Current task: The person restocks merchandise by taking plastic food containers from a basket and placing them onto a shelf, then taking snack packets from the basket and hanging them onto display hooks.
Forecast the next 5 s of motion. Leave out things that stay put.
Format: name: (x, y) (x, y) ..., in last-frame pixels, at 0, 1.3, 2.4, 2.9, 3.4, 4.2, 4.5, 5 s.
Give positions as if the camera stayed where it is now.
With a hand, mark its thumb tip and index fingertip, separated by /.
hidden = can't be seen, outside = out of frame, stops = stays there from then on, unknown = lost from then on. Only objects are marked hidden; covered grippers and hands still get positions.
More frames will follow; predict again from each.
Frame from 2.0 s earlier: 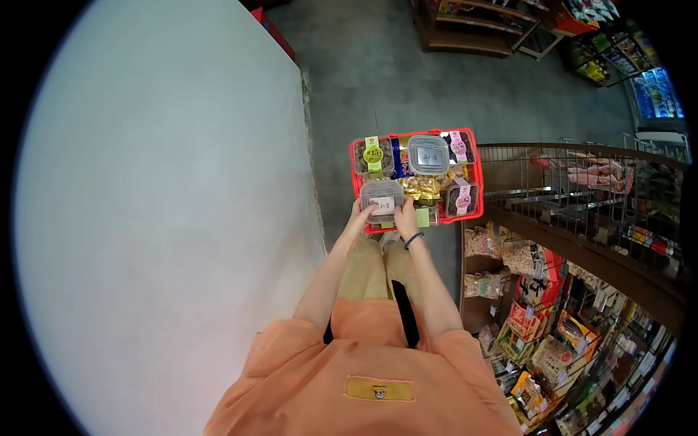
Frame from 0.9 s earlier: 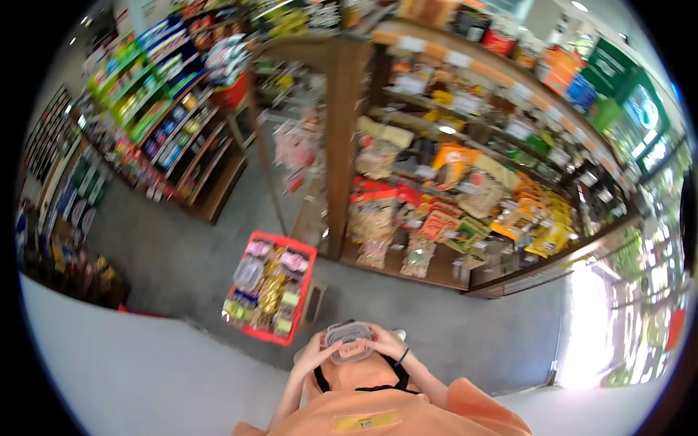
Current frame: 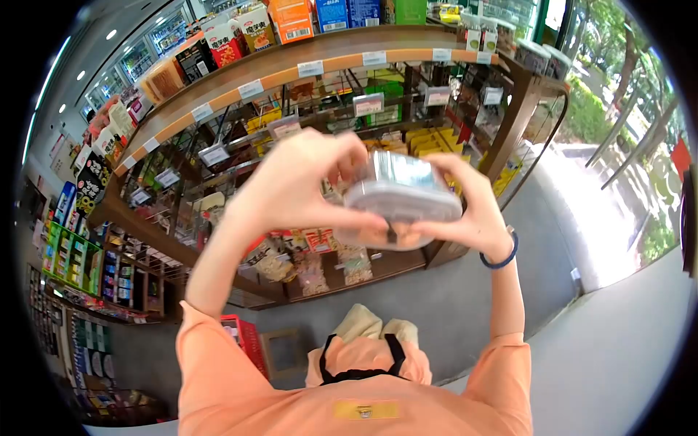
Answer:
clear lidded tub with white label: (398, 202) (420, 19) (419, 25) stops
left hand: (369, 225)/(360, 169) (411, 22)/(387, 15) (342, 29)/(326, 15) (283, 332)/(290, 323) (289, 407)/(295, 402) (214, 376)/(215, 378) (199, 363)/(201, 373) (202, 357)/(206, 363)
right hand: (412, 227)/(424, 162) (434, 18)/(428, 3) outside (282, 284)/(277, 273) (294, 383)/(289, 375) (204, 350)/(203, 346) (197, 346)/(199, 339) (203, 350)/(204, 344)

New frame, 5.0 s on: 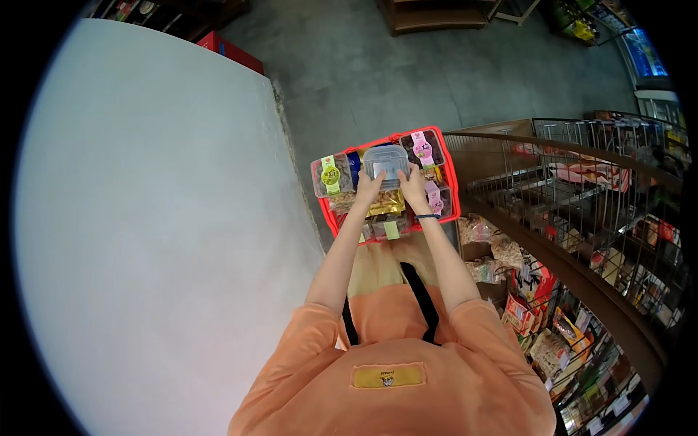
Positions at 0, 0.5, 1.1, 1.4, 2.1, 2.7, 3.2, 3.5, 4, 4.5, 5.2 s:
clear lidded tub with white label: (386, 167) (396, 192) (421, 335) (432, 379) outside hidden hidden outside stops
left hand: (385, 171)/(371, 166) (389, 192)/(373, 186) (400, 349)/(416, 322) (413, 397)/(438, 374) outside unknown
right hand: (397, 170)/(406, 164) (408, 200)/(417, 193) (415, 353)/(443, 332) (424, 391)/(450, 380) outside unknown

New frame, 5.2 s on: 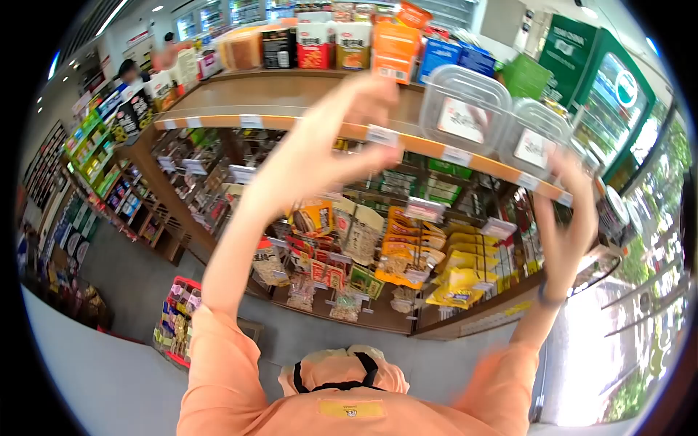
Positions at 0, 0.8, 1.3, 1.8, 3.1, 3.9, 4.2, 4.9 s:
clear dried fruit box with green label: (165, 339) (165, 339) (165, 339) (165, 339) (166, 337) (161, 346) (179, 353) (270, 373)
left hand: (393, 151)/(396, 85) outside outside (215, 416)/(221, 417) (156, 338)/(160, 340) (152, 351)/(151, 351) (165, 358)/(163, 351) (247, 375)/(252, 352)
right hand: (541, 192)/(550, 166) (330, 376)/(331, 378) (274, 364)/(277, 363) (251, 347)/(256, 348) (160, 331)/(167, 324) (156, 346)/(160, 334) (176, 359)/(181, 341) (275, 383)/(294, 367)

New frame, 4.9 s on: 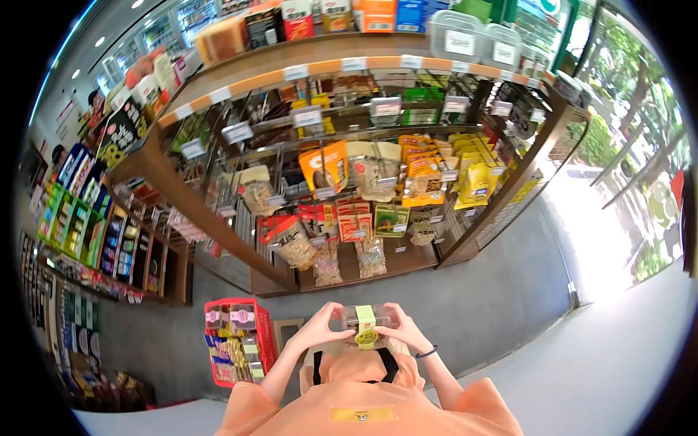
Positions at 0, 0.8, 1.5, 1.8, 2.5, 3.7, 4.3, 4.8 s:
clear dried fruit box with green label: (365, 326) (397, 71) (389, 4) (386, 18) (387, 24) hidden hidden hidden
left hand: (352, 334)/(343, 311) (372, 66)/(365, 35) outside (375, 5)/outside (382, 14)/(358, 1) (323, 279)/(322, 263) (319, 393)/(318, 395) (293, 385)/(288, 386)
right hand: (378, 329)/(385, 306) (421, 70)/(433, 31) outside (404, 9)/outside (405, 19)/(403, 2) (439, 180)/(435, 181) (324, 359)/(321, 355) (279, 352)/(266, 348)

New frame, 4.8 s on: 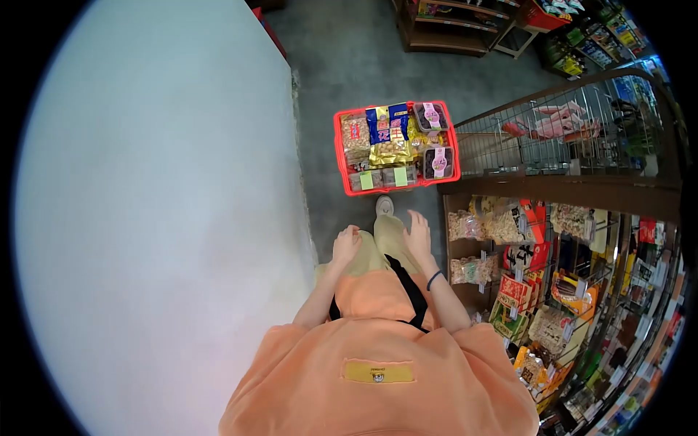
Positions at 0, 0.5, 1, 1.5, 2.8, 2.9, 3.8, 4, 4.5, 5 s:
clear dried fruit box with green label: (400, 175) (399, 178) (402, 177) (411, 196) outside outside hidden hidden (617, 423) hidden
left hand: (360, 238)/(356, 228) (391, 185)/(388, 161) (392, 188)/(393, 166) (397, 207)/(402, 180) outside unknown
right hand: (406, 230)/(410, 212) (415, 179)/(409, 160) (421, 176)/(415, 162) (433, 205)/(431, 182) outside unknown

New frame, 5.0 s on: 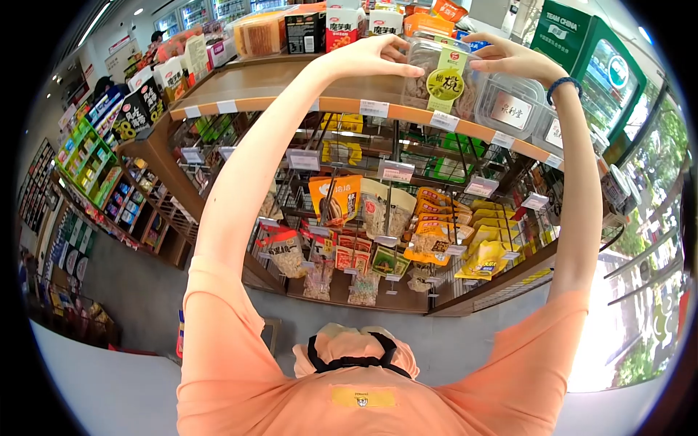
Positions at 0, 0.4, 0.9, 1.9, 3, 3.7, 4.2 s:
clear dried fruit box with green label: (215, 360) (215, 360) (215, 360) (216, 358) (223, 365) (237, 339) (304, 296)
left hand: (421, 79)/(400, 44) (383, 79)/(360, 28) (252, 350)/(245, 345) (216, 368)/(204, 360) (221, 384)/(210, 372) (214, 336)/(210, 306) (272, 308)/(276, 262)
right hand: (473, 67)/(465, 42) (472, 58)/(480, 3) (297, 308)/(291, 303) (207, 347)/(211, 342) (216, 352)/(227, 357) (239, 339)/(240, 315) (323, 323)/(326, 277)

